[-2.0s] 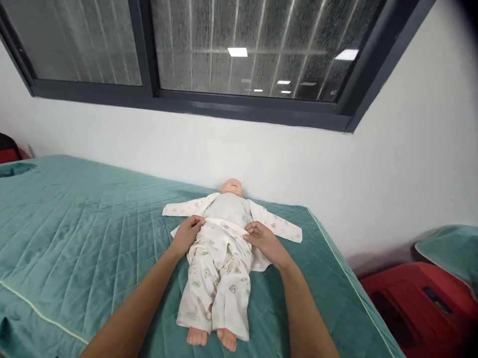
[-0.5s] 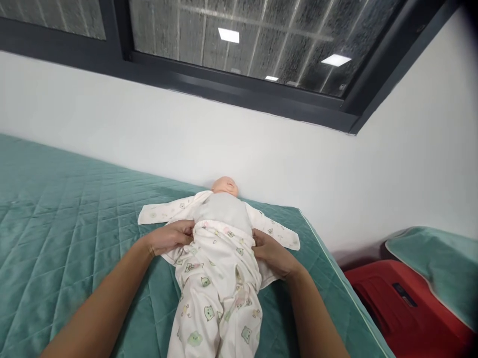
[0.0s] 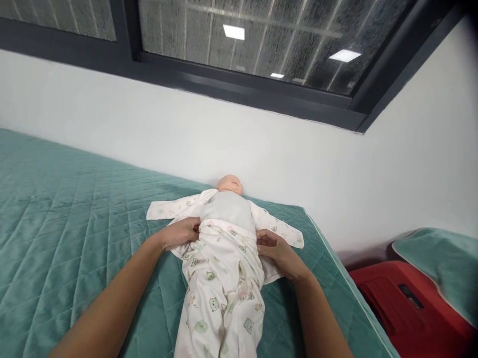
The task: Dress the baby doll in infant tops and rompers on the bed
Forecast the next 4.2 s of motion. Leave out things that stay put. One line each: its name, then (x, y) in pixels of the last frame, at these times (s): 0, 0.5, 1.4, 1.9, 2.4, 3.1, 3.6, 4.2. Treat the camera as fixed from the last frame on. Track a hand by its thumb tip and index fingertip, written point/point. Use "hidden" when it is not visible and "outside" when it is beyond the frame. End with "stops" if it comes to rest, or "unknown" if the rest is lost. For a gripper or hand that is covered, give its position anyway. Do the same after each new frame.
white printed baby pants: (223, 281) (223, 283) (223, 286) (222, 282) (219, 285) (225, 281) (216, 284) (214, 288)
left hand: (197, 241)/(208, 236) (200, 240)/(207, 241) (196, 240)/(204, 240) (204, 237)/(213, 229) (201, 234)/(207, 234) (209, 234)/(214, 224) (198, 224)/(196, 228) (216, 223)/(215, 221)
right hand: (256, 246)/(257, 240) (254, 248)/(255, 245) (258, 240)/(260, 250) (252, 235)/(249, 237) (253, 242)/(249, 235) (248, 234)/(240, 221) (248, 233)/(240, 231) (237, 230)/(241, 228)

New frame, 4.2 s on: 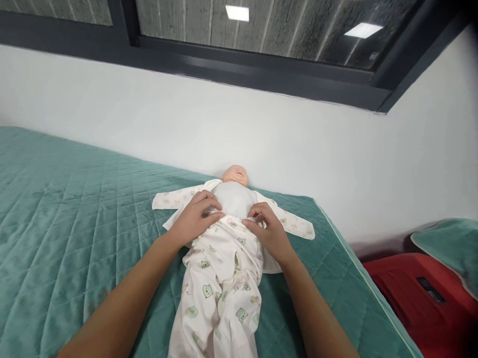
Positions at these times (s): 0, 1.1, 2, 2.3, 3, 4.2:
white printed baby pants: (222, 277) (224, 259) (228, 258) (226, 258) (226, 253) (221, 255)
left hand: (222, 213)/(221, 211) (217, 192)/(215, 195) (199, 216)/(206, 209) (198, 209)/(205, 205) (208, 212)/(221, 205) (208, 209)/(211, 208)
right hand: (244, 220)/(248, 218) (257, 202)/(259, 207) (259, 214)/(256, 217) (254, 218)/(248, 213) (249, 215)/(245, 206) (251, 221)/(245, 217)

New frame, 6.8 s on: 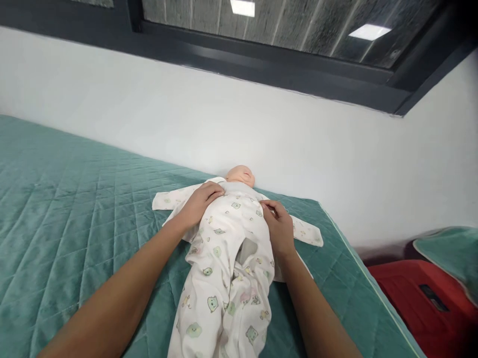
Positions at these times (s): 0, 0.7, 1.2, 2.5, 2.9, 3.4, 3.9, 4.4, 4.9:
white printed baby pants: (228, 268) (230, 264) (229, 263) (224, 264) (225, 263) (226, 264) (226, 263) (223, 272) (222, 290)
left hand: (224, 193)/(227, 197) (220, 202)/(214, 206) (219, 200)/(221, 203) (220, 192)/(218, 195) (221, 192)/(217, 196) (219, 190)/(216, 196) (214, 189)/(213, 192) (210, 204)/(219, 189) (191, 262)/(201, 247)
right hand: (263, 205)/(260, 204) (230, 202)/(237, 203) (241, 193)/(245, 202) (252, 192)/(247, 196) (252, 205)/(254, 210) (254, 196)/(259, 205) (253, 190)/(255, 198) (257, 203)/(250, 193) (271, 302)/(270, 268)

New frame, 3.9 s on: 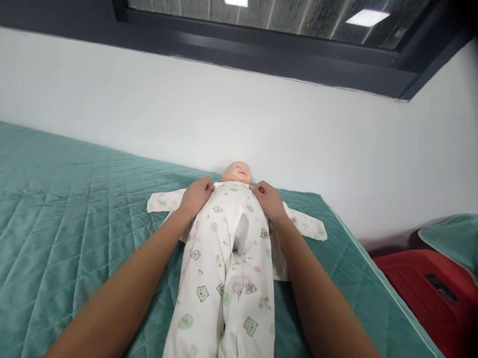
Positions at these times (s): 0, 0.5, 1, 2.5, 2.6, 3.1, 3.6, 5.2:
white printed baby pants: (227, 263) (225, 272) (224, 294) (227, 340) (225, 328) (222, 334) (227, 356) (230, 281)
left hand: (212, 186)/(211, 190) (208, 202)/(218, 186) (188, 266)/(199, 249) outside outside outside outside unknown
right hand: (252, 186)/(255, 194) (257, 198)/(249, 189) (276, 304)/(274, 267) outside outside outside outside (254, 272)/(242, 260)

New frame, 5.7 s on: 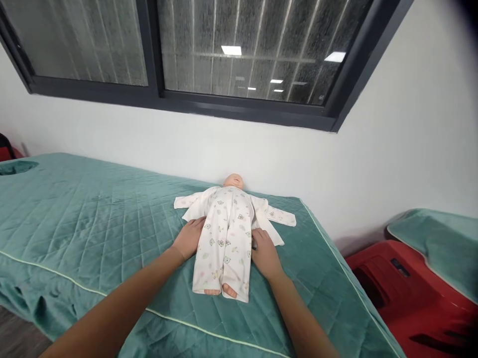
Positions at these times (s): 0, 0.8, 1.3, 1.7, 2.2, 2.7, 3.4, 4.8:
white long-sleeved baby top: (260, 211) (260, 211) (261, 217) (263, 218) (263, 218) (205, 208) (205, 208) (235, 217)
left hand: (208, 233)/(213, 225) (208, 240)/(216, 232) (188, 222)/(194, 214) (190, 215)/(187, 213) (185, 209)/(184, 211) (186, 211)/(185, 212) (189, 206)/(189, 210) (234, 180)/(236, 184)
right hand: (250, 243)/(247, 241) (252, 240)/(251, 244) (276, 229)/(278, 229) (270, 224)/(271, 227) (271, 217)/(269, 213) (234, 212)/(231, 211) (238, 190)/(241, 192) (240, 187)/(237, 185)

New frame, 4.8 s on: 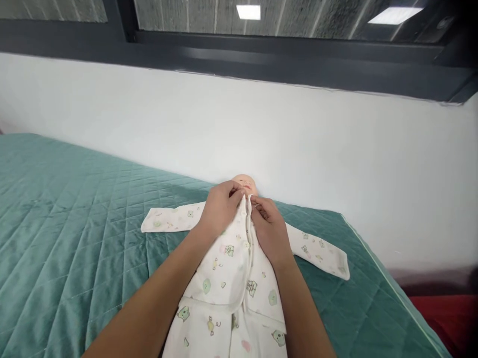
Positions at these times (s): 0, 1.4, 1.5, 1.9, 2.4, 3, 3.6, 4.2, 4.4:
left hand: (241, 191)/(245, 197) (241, 204)/(244, 205) (240, 204)/(244, 205) (237, 204)/(250, 202) (236, 204)/(241, 207) (235, 205)/(247, 204) (233, 204)/(245, 204) (233, 208)/(247, 210) (233, 208)/(246, 209)
right hand: (253, 205)/(247, 198) (247, 211)/(244, 203) (247, 211)/(245, 202) (246, 212)/(247, 205) (246, 211)/(246, 205) (250, 207)/(245, 209) (247, 214)/(237, 205) (246, 239)/(242, 217) (246, 236)/(244, 217)

